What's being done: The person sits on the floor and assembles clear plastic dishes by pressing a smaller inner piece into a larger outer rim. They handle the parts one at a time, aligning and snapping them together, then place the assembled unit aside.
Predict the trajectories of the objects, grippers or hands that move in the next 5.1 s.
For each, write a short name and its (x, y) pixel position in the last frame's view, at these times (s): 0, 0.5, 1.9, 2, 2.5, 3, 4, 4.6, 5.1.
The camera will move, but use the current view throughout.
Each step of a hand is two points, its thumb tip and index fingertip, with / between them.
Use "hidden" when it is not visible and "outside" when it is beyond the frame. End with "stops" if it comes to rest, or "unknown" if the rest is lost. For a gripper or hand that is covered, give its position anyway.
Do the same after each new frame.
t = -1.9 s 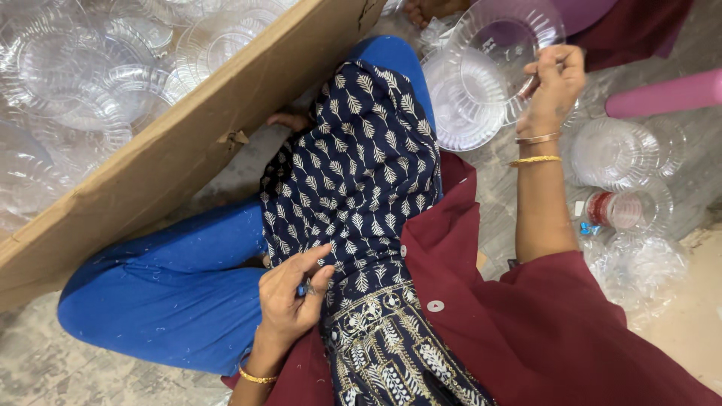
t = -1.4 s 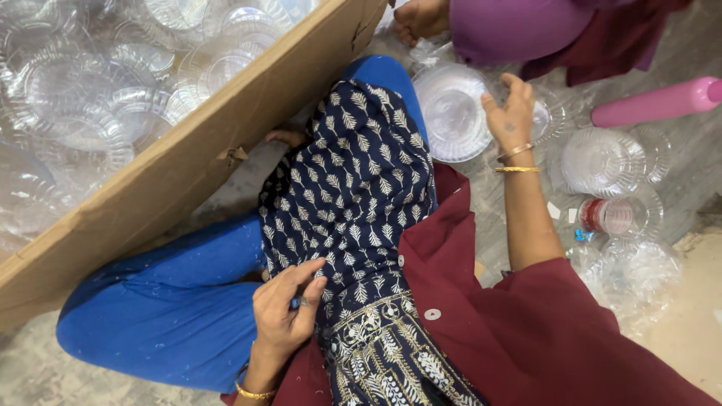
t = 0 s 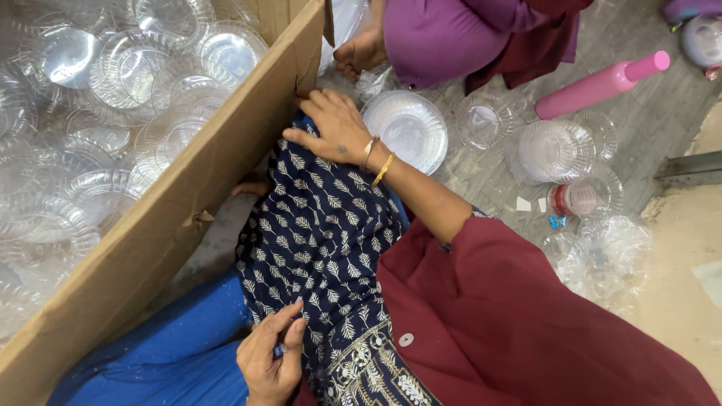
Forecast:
clear fluted plastic plate: hidden hidden outside outside outside (77, 94) (224, 320) (278, 322) (258, 319)
small blue-handled knife: (279, 350) (278, 345) (269, 319) (268, 315) (265, 309) (230, 333) (185, 370) hidden hidden
left hand: (301, 317)/(294, 302) (300, 315)/(294, 301) (286, 292)/(282, 281) (285, 289)/(281, 277) (282, 282)/(277, 270) (245, 299)/(234, 285) (189, 330)/(123, 309) (213, 327)/(192, 303) (185, 360)/(166, 348)
right hand: (289, 136)/(302, 103) (293, 119)/(304, 103) (203, 12)/outside outside outside (172, 64)/(166, 56) (267, 244)/(218, 205) (269, 256)/(240, 251) (257, 262)/(230, 259)

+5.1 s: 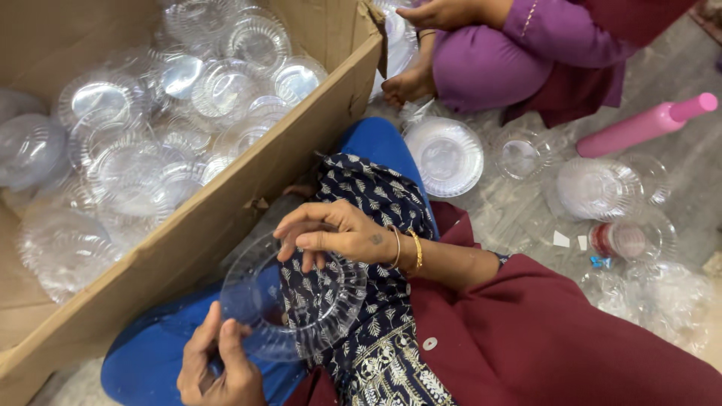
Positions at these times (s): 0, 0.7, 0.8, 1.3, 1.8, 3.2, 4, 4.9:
clear fluted plastic plate: (294, 291) (289, 279) (289, 278) (289, 282) (291, 282) (303, 260) (328, 270) (334, 280)
small blue-handled knife: hidden hidden hidden hidden hidden (262, 330) (260, 285) (272, 290)
left hand: (227, 322)/(214, 308) (229, 328)/(218, 317) (230, 328)/(218, 317) (231, 329)/(218, 319) (233, 331)/(221, 319) (280, 287)/(244, 266) (323, 317)/(267, 272) (316, 301)/(275, 284)
right hand: (301, 239)/(279, 234) (309, 223)/(289, 215) (309, 224)/(289, 216) (307, 227)/(288, 219) (309, 227)/(290, 219) (335, 204)/(316, 174) (345, 216)/(317, 186) (347, 223)/(316, 200)

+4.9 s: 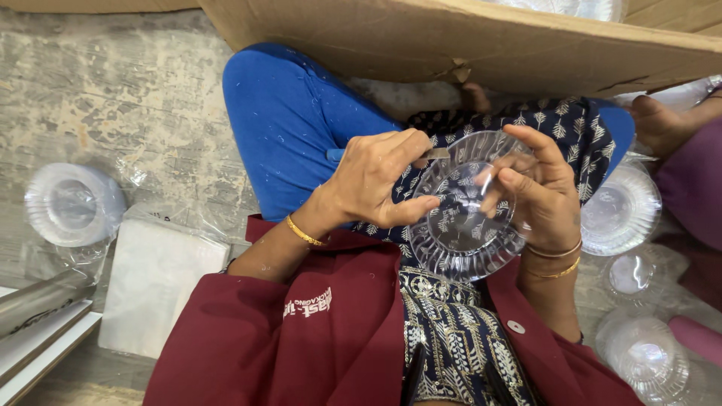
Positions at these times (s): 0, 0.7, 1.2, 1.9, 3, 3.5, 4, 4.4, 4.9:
clear fluted plastic plate: (472, 204) (467, 208) (468, 208) (466, 223) (462, 195) (457, 191) (457, 193) (454, 202) (467, 220)
small blue-handled knife: (415, 155) (413, 172) (405, 159) (376, 162) hidden (420, 165) (420, 166) (395, 139) (415, 133)
left hand: (435, 201)/(422, 153) (423, 195)/(413, 178) (433, 199)/(413, 163) (427, 205)/(410, 178) (434, 163)/(439, 140) (428, 155)/(433, 140) (429, 157)/(431, 144) (420, 156)/(425, 161) (400, 141)/(424, 147)
right hand: (509, 173)/(509, 127) (502, 176)/(500, 133) (501, 175)/(500, 131) (493, 181)/(485, 144) (506, 174)/(523, 139) (498, 173)/(517, 135) (500, 175)/(518, 141) (498, 181)/(512, 145) (495, 188)/(495, 149)

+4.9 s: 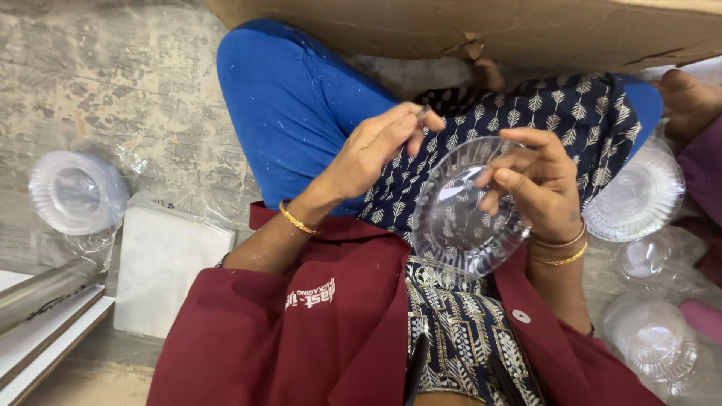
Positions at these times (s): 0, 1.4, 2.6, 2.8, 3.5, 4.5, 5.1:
clear fluted plastic plate: (474, 205) (483, 238) (479, 245) (478, 246) (462, 256) (471, 251) (480, 243)
small blue-handled knife: (420, 115) (441, 188) (444, 188) (444, 197) (426, 217) (431, 216) (439, 206)
left hand: (404, 124)/(430, 130) (439, 275)/(436, 191) (437, 276)/(437, 195) (438, 280)/(436, 203) (421, 291)/(408, 225) (423, 292)/(419, 220) (438, 284)/(433, 210)
right hand: (504, 172)/(505, 131) (486, 183)/(497, 187) (485, 191)/(495, 198) (483, 193)/(492, 200) (466, 207)/(472, 209) (477, 197)/(486, 205) (486, 189)/(493, 197)

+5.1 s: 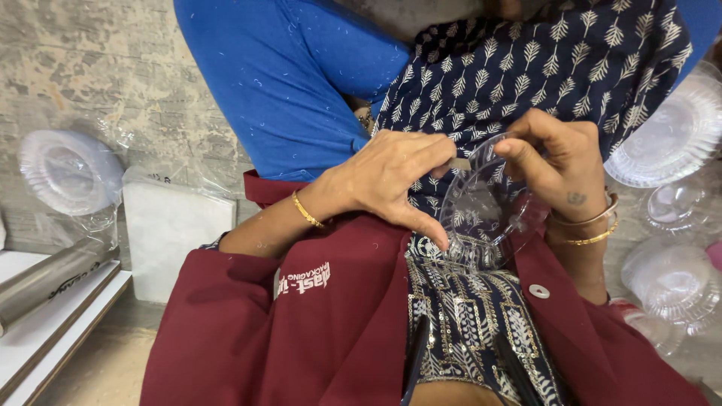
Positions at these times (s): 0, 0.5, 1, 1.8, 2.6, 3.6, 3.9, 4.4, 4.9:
clear fluted plastic plate: (492, 201) (499, 190) (464, 194) (459, 207) (458, 206) (452, 213) stops
small blue-handled knife: (444, 164) (428, 176) (427, 111) (437, 130) (445, 134) (424, 163) (418, 169) (425, 167) (418, 168)
left hand: (444, 249)/(437, 169) (441, 234)/(428, 180) (422, 118)/(438, 87) (434, 137)/(442, 123) (445, 201)/(451, 132) (443, 192)/(418, 166) (443, 200)/(417, 175) (443, 239)/(420, 171) (445, 227)/(406, 176)
right hand: (499, 139)/(507, 147) (513, 125)/(520, 138) (485, 125)/(490, 132) (488, 138)/(479, 146) (493, 133)/(481, 145) (477, 146)/(473, 159) (475, 149)/(469, 162) (477, 148)/(474, 163) (471, 149)/(468, 158)

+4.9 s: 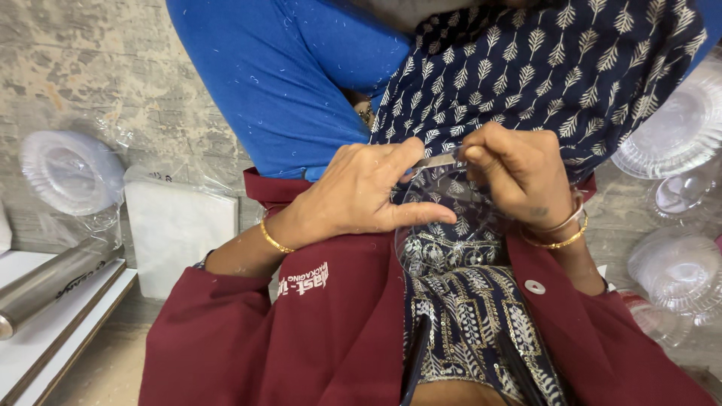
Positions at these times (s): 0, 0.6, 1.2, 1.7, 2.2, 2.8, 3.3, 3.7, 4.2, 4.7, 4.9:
clear fluted plastic plate: (453, 214) (462, 203) (458, 207) (456, 204) (454, 207) (459, 203) (448, 208) (452, 208) (448, 209) (440, 215) (438, 216)
small blue-handled knife: (417, 165) (406, 148) (426, 156) (420, 142) (433, 151) (438, 135) (432, 153) (417, 153) (438, 149) (425, 156) (423, 156)
left hand: (446, 224)/(405, 173) (430, 227)/(404, 154) (435, 226)/(417, 163) (429, 220)/(423, 143) (442, 211)/(433, 154) (444, 215)/(441, 138) (433, 189)/(428, 157) (439, 194)/(414, 163) (437, 190)/(438, 155) (431, 183)/(425, 162) (433, 186)/(418, 162)
right hand: (471, 144)/(468, 153) (495, 135)/(490, 148) (486, 138)/(482, 151) (483, 136)/(479, 149) (478, 142)/(476, 151) (486, 136)/(485, 148) (475, 147)/(473, 152) (480, 141)/(478, 151) (474, 149)/(472, 157) (463, 154)/(458, 157) (461, 153)/(457, 156)

